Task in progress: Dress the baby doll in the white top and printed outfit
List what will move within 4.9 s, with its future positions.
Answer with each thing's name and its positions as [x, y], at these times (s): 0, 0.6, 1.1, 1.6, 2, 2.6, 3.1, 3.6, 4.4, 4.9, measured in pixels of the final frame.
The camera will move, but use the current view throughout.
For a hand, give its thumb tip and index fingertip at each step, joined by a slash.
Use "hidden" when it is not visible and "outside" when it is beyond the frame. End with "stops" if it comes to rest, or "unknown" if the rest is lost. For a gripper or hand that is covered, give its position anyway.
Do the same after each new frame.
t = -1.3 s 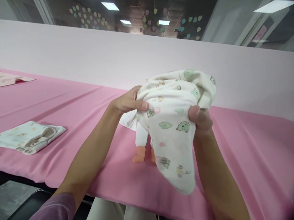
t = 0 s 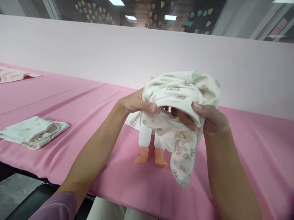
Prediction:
white printed baby pants: [180, 110] [168, 125] [151, 166] [148, 168] [155, 161] [155, 157] [160, 159] [161, 156] [159, 159] [163, 156]
left hand: [158, 109]/[161, 103] [164, 125]/[162, 116] [136, 158]/[137, 156] [135, 160]/[137, 161] [143, 147]/[141, 137] [144, 137]/[145, 134] [163, 141]/[159, 138] [168, 146]/[168, 141] [161, 146]/[163, 144] [157, 154]/[162, 150]
right hand: [192, 108]/[187, 123] [168, 122]/[159, 112] [147, 159]/[145, 154] [143, 166]/[148, 148] [150, 149]/[151, 139] [155, 145]/[154, 137] [171, 145]/[161, 139] [172, 148]/[162, 143] [174, 138]/[165, 137] [176, 141]/[167, 143]

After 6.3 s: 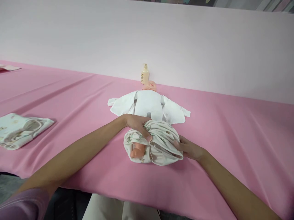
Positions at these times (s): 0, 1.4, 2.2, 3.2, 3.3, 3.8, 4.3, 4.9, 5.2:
white printed baby pants: [156, 144] [159, 155] [153, 140] [149, 133] [148, 133] [149, 127] [150, 130] [149, 124] [150, 120]
left hand: [147, 146]/[160, 140] [151, 153]/[153, 145] [149, 139]/[147, 130] [133, 115]/[134, 120] [133, 115]/[134, 119] [142, 102]/[138, 107] [138, 108]/[136, 114] [139, 103]/[135, 106] [145, 90]/[139, 96]
right hand: [173, 144]/[158, 142] [164, 149]/[159, 146] [169, 136]/[164, 133] [164, 117]/[154, 121] [164, 117]/[156, 120] [154, 100]/[153, 107] [163, 110]/[157, 114] [161, 104]/[163, 109] [158, 93]/[159, 97]

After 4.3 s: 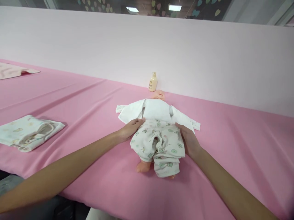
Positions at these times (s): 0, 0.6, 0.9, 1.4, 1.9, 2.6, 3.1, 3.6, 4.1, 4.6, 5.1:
white printed baby pants: [158, 142] [158, 136] [158, 130] [157, 133] [156, 133] [156, 133] [157, 132] [156, 129] [151, 134] [152, 138] [153, 141]
left hand: [147, 118]/[144, 124] [149, 114]/[143, 116] [155, 100]/[148, 106] [147, 107]/[148, 110] [151, 103]/[147, 106] [147, 101]/[145, 103] [136, 139]/[135, 138] [137, 154]/[135, 153] [127, 169]/[121, 170] [126, 177]/[121, 176] [125, 180]/[121, 179]
right hand: [173, 122]/[166, 125] [172, 116]/[173, 121] [168, 103]/[168, 107] [170, 110]/[166, 111] [168, 105]/[168, 108] [172, 106]/[171, 109] [176, 152]/[177, 153] [155, 157]/[154, 157] [153, 171]/[151, 175] [175, 178]/[177, 173] [183, 189]/[184, 196]

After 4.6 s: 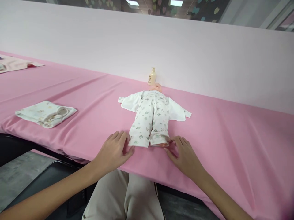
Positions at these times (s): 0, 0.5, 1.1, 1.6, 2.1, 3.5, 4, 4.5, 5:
left hand: [130, 145]/[127, 144] [130, 147]/[127, 145] [144, 102]/[142, 102] [152, 94]/[149, 95] [148, 93]/[146, 94] [144, 100]/[145, 95] [146, 104]/[146, 95] [147, 104]/[146, 95] [147, 100]/[146, 94]
right hand: [168, 147]/[169, 143] [172, 152]/[172, 154] [175, 115]/[177, 118] [159, 94]/[161, 96] [165, 95]/[166, 98] [166, 108]/[165, 103] stops

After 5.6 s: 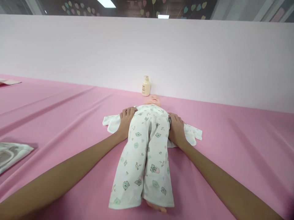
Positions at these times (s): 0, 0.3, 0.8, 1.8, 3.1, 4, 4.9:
left hand: [140, 119]/[138, 111] [140, 120]/[138, 111] [140, 120]/[138, 111] [139, 118]/[137, 110] [139, 118]/[136, 110] [136, 117]/[136, 112] [139, 107]/[137, 109]
right hand: [165, 123]/[166, 118] [165, 123]/[166, 117] [166, 125]/[166, 117] [164, 125]/[165, 116] [164, 123]/[165, 116] [167, 122]/[167, 117] [168, 114]/[166, 115]

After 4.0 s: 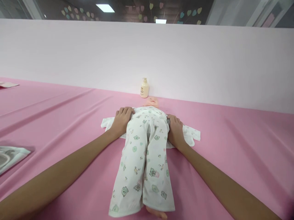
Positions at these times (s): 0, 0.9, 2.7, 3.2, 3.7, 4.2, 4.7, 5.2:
white printed baby pants: [145, 153] [146, 150] [148, 150] [148, 150] [149, 149] [147, 147] stops
left hand: [134, 119]/[134, 114] [137, 109]/[135, 111] [142, 116]/[145, 121] [142, 114]/[148, 119] [144, 114]/[150, 120] [142, 115]/[147, 119] [141, 114]/[145, 120] [130, 143]/[132, 144]
right hand: [166, 124]/[166, 118] [166, 115]/[165, 116] [161, 119]/[158, 124] [163, 120]/[157, 123] unknown

